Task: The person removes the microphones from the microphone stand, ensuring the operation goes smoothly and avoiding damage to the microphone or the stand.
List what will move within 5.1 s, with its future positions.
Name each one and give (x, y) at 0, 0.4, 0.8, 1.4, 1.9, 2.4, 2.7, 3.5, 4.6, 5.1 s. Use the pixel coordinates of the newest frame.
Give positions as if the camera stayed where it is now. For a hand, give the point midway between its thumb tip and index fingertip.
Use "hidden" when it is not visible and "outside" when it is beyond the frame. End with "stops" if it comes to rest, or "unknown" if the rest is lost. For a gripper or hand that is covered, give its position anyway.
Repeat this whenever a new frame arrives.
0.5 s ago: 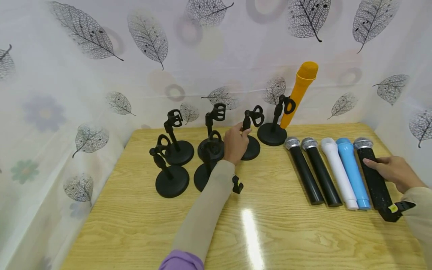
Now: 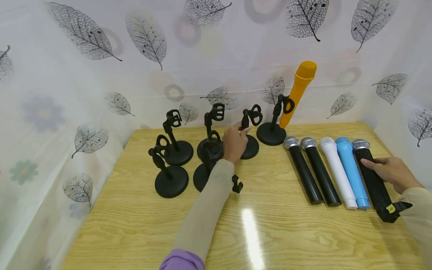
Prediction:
orange microphone: (298, 92) (298, 92) (298, 92) (298, 92) (298, 92) (298, 92) (298, 91) (298, 93) (305, 103) (306, 110)
black microphone stand with ring clip: (275, 121) (275, 121) (275, 121) (275, 121) (275, 121) (277, 120) (278, 120) (278, 122) (282, 135) (280, 141)
left hand: (248, 127) (248, 126) (246, 131) (266, 141) (275, 124) (275, 112) (277, 105) (280, 107) (286, 119) (285, 128)

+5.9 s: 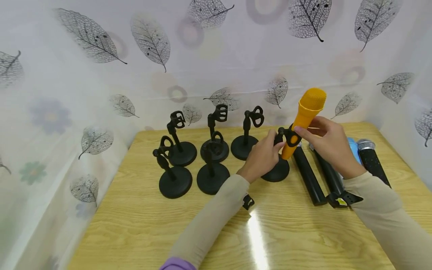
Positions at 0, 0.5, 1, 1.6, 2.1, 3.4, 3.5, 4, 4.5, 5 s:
orange microphone: (303, 121) (294, 126) (285, 132) (275, 137) (280, 131) (299, 110) (303, 106) (322, 96) (298, 129) (290, 156)
black microphone stand with ring clip: (278, 152) (271, 159) (263, 164) (253, 167) (254, 168) (253, 169) (254, 169) (254, 167) (252, 165) (251, 163)
left hand: (282, 142) (274, 149) (267, 153) (258, 152) (259, 153) (259, 155) (258, 155) (258, 154) (256, 151) (255, 149)
right hand: (299, 123) (289, 131) (280, 138) (270, 142) (274, 138) (290, 118) (294, 113) (309, 105) (295, 128) (287, 146)

